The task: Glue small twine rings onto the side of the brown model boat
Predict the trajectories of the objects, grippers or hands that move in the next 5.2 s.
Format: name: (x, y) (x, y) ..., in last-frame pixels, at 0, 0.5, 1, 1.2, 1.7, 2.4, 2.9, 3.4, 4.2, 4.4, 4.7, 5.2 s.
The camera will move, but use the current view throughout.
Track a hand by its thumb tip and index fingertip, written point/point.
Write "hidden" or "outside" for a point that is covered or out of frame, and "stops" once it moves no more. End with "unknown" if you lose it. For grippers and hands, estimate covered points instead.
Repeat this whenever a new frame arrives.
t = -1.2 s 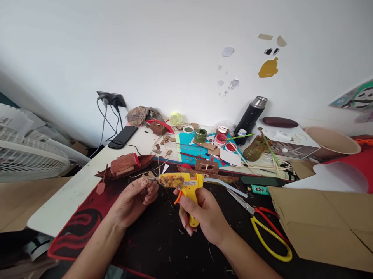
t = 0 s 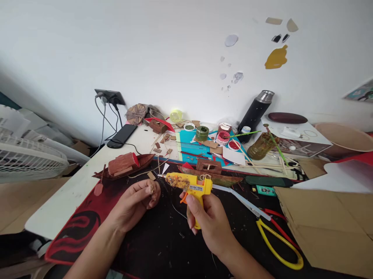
yellow hot glue gun: (192, 185) (190, 190) (188, 192) (186, 194) (187, 192) (187, 193) (188, 192) (190, 191) stops
small twine ring: (150, 188) (153, 183) (156, 183) (156, 183) (156, 184) (157, 184) stops
left hand: (153, 186)/(150, 198) (152, 183)/(152, 188) stops
right hand: (187, 193)/(177, 201) (183, 198)/(177, 203) (181, 200)/(178, 207) (179, 202)/(178, 212) (179, 202)/(182, 218) (179, 203)/(183, 220) (180, 202)/(187, 222) (183, 202)/(179, 207) (184, 202)/(186, 219) (185, 201)/(187, 219) (184, 202)/(188, 221) (185, 202)/(190, 224)

